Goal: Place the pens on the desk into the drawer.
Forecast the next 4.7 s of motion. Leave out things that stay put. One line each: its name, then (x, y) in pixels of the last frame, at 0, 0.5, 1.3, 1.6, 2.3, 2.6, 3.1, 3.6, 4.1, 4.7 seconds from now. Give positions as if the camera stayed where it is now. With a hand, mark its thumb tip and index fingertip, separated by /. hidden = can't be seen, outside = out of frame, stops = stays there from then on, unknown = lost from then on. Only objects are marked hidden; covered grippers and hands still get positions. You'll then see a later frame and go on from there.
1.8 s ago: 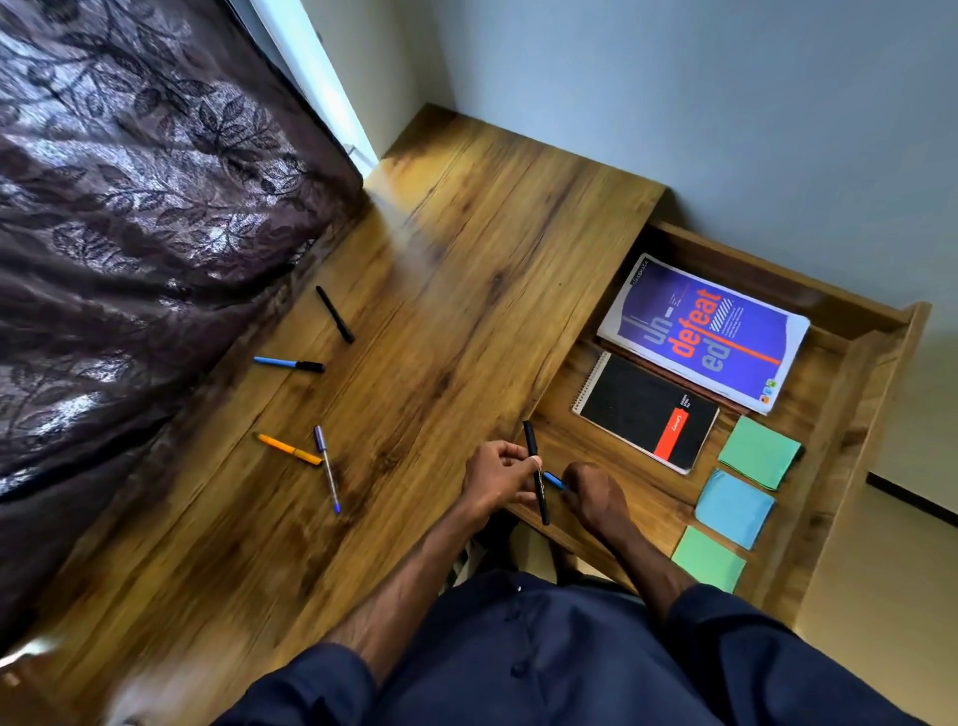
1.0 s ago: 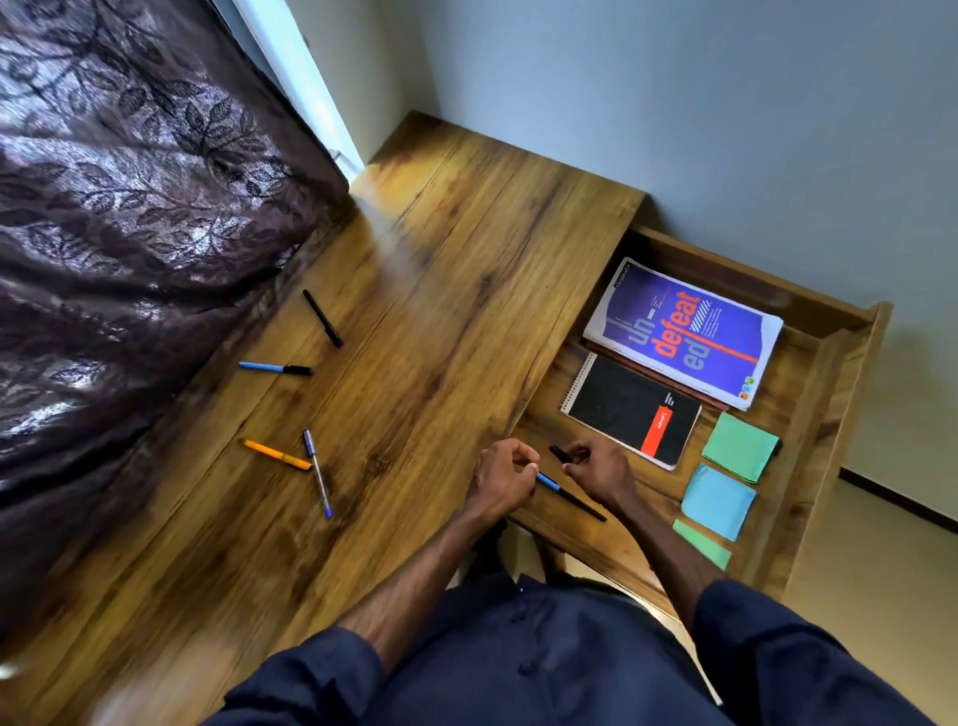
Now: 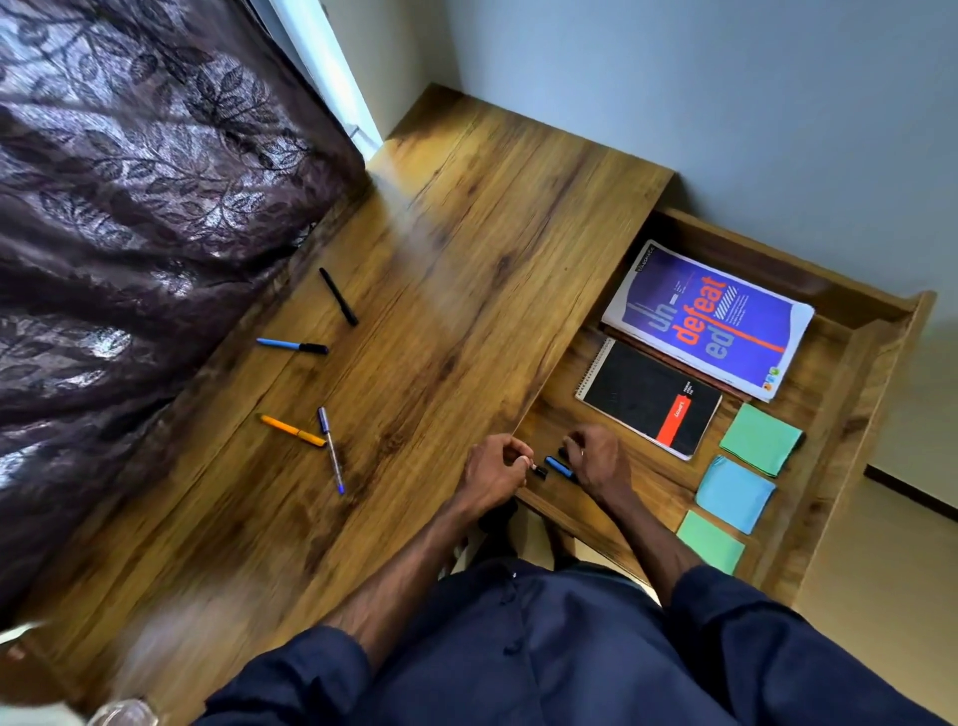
blue pen with black cap: (292, 346) (292, 346) (292, 346) (286, 346) (338, 364) (403, 355) (473, 358) (568, 332) (628, 416) (623, 457)
orange pen: (290, 430) (290, 430) (288, 429) (253, 410) (275, 385) (319, 372) (429, 353) (513, 349) (564, 394) (561, 406)
left hand: (526, 458)/(529, 454) (434, 421)/(438, 414) (278, 415)/(279, 437) (242, 403)/(253, 414) (277, 392)/(268, 392) (325, 377)/(321, 366) (439, 352)/(429, 350) (511, 335)/(506, 351) (567, 380)/(565, 382) (565, 393)/(559, 397)
right hand: (569, 437)/(570, 441) (420, 411)/(427, 412) (328, 419)/(333, 420) (302, 352)/(305, 351) (339, 353)/(343, 346) (392, 347)/(398, 345) (444, 329)/(444, 316) (551, 323)/(537, 313) (624, 427)/(618, 400) (619, 454)/(612, 441)

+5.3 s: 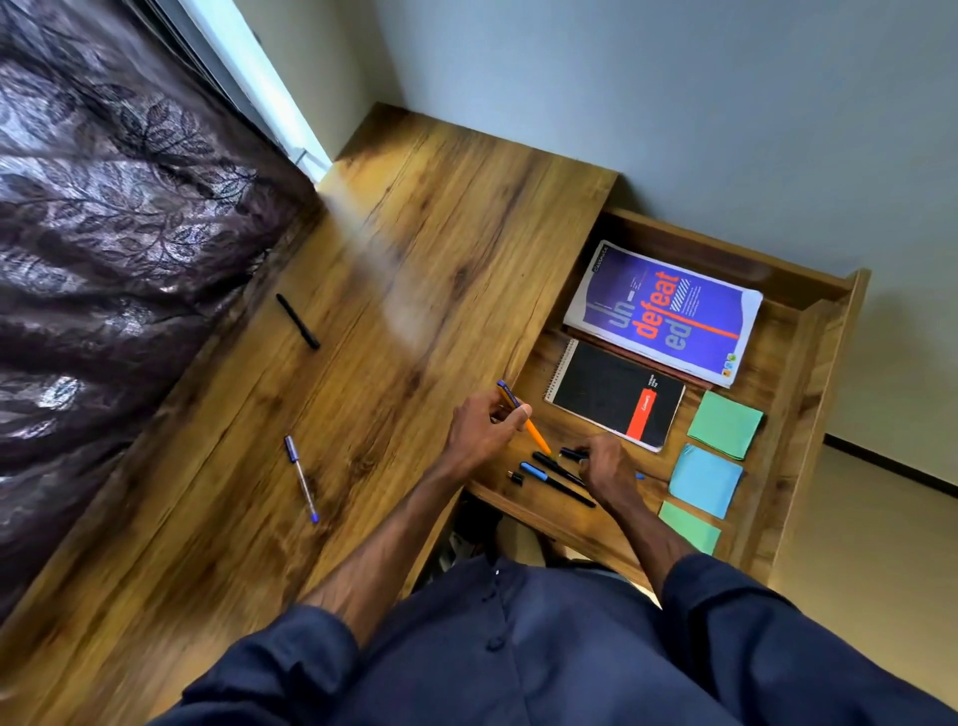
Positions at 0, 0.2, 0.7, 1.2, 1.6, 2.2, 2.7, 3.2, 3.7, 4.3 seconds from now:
blue pen with black cap: (600, 463) (602, 461) (581, 459) stops
orange pen: (524, 418) (523, 418) (519, 424) (519, 423) (520, 426) (531, 423) (575, 416) (591, 454) (586, 452) (592, 458)
left hand: (530, 407)/(525, 415) (527, 407)/(522, 416) (524, 412)/(519, 423) (521, 411)/(516, 422) (521, 414)/(516, 424) (534, 413)/(530, 427) (571, 418)/(556, 436) (532, 452)/(530, 458) (528, 456)/(526, 459) (502, 430)/(504, 430)
right hand: (585, 455)/(580, 446) (592, 450)/(584, 436) (574, 453)/(568, 442) (566, 456)/(563, 450) (565, 457)/(563, 451) (557, 403)/(552, 406) (582, 429)/(579, 421) (600, 457)/(597, 453) (598, 457)/(595, 453) (536, 415)/(534, 403)

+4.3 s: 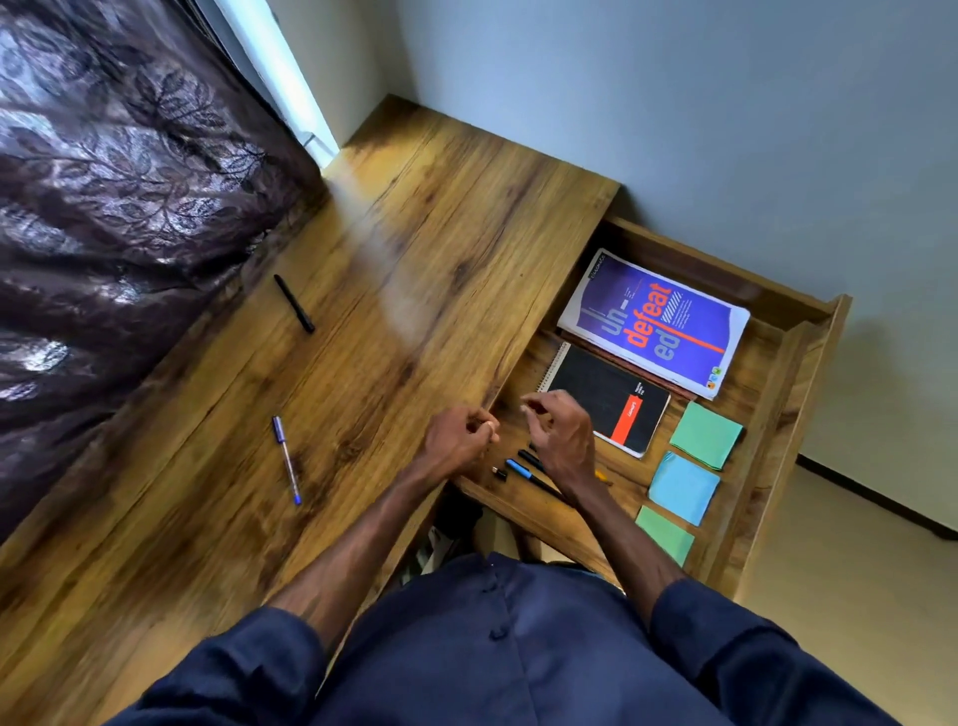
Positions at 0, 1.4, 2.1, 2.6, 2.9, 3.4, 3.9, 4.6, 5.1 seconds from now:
black pen: (295, 302) (264, 305) (324, 376) (505, 394) (590, 413) (591, 444) (584, 446) (581, 446) (587, 451)
clear pen with purple cap: (287, 460) (286, 431) (328, 429) (431, 425) (490, 439) (518, 451) (521, 455) (518, 458) (526, 450)
left hand: (493, 424)/(494, 424) (273, 418)/(271, 430) (316, 414)/(311, 426) (423, 412)/(421, 417) (489, 424)/(485, 428) (523, 438)/(520, 441) (528, 438)/(523, 441) (525, 442)/(520, 442) (530, 436)/(527, 439)
right hand: (526, 412)/(525, 400) (290, 323)/(296, 319) (348, 387)/(359, 385) (492, 355)/(486, 350) (575, 414)/(572, 401) (589, 443)/(586, 437) (580, 437)/(575, 429) (574, 435)/(576, 433) (528, 415)/(520, 420)

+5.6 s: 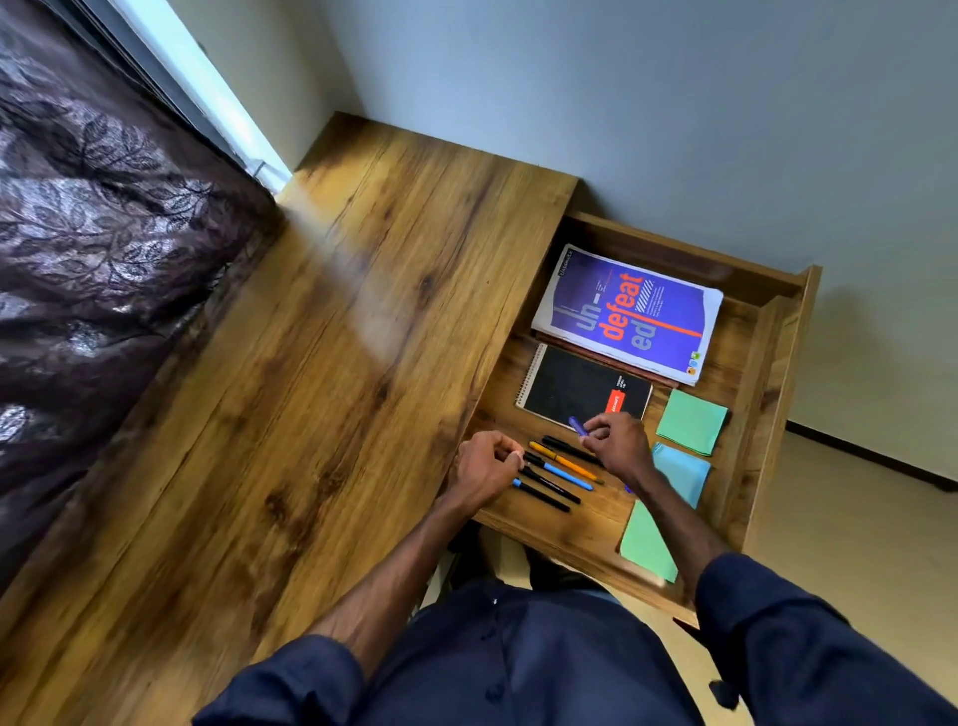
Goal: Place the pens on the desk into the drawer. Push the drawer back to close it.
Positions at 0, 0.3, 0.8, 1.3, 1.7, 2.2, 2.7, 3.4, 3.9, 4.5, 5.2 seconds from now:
wooden desk drawer: (642, 404) (642, 404) (642, 404) (642, 404) (642, 404) (642, 404) (642, 404) (642, 404) (642, 404) (615, 410) (579, 393)
left hand: (520, 456)/(521, 458) (521, 461)/(522, 466) (518, 464)/(518, 467) (520, 463)/(519, 464) (519, 460)/(519, 461) (524, 476)/(520, 478) (549, 511)/(548, 509) (629, 594)/(624, 585) (742, 503)/(739, 507) (792, 400)/(790, 446) (687, 411)/(708, 429)
right hand: (584, 440)/(588, 428) (588, 443)/(585, 436) (580, 435)/(577, 431) (578, 436)/(577, 433) (577, 433)/(577, 427) (601, 449)/(599, 445) (611, 493)/(606, 492) (682, 558)/(672, 545) (746, 467)/(735, 459) (814, 385)/(810, 387) (748, 353)/(728, 357)

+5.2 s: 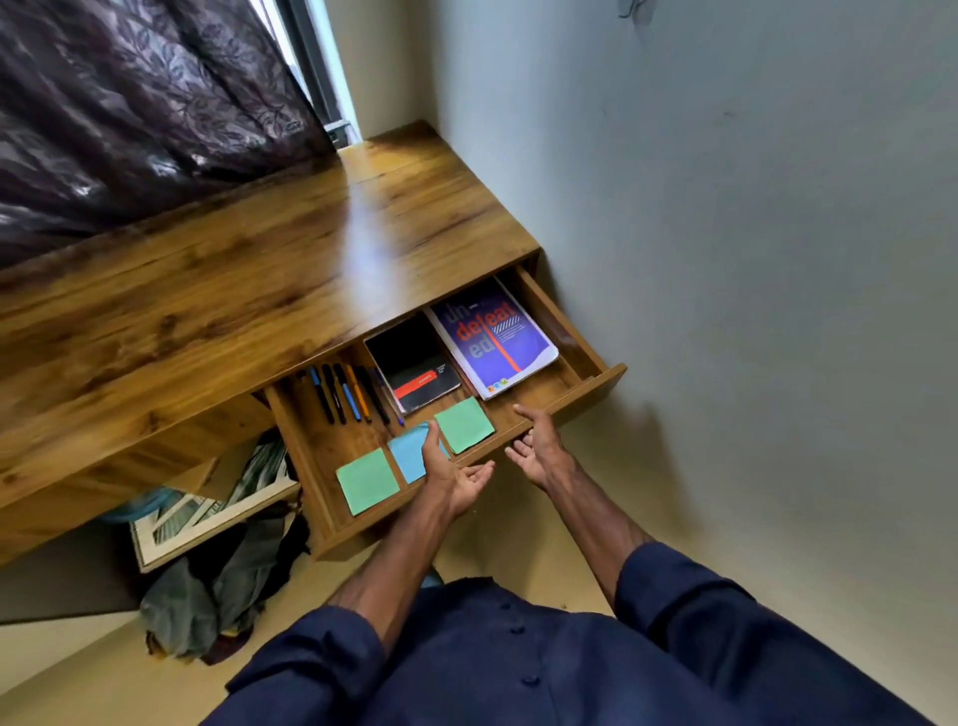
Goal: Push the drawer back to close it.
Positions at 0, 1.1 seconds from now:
wooden desk drawer: (437, 401) (411, 345)
left hand: (439, 418)/(473, 463) (319, 290)/(370, 334)
right hand: (512, 407)/(523, 419) (420, 259)/(433, 291)

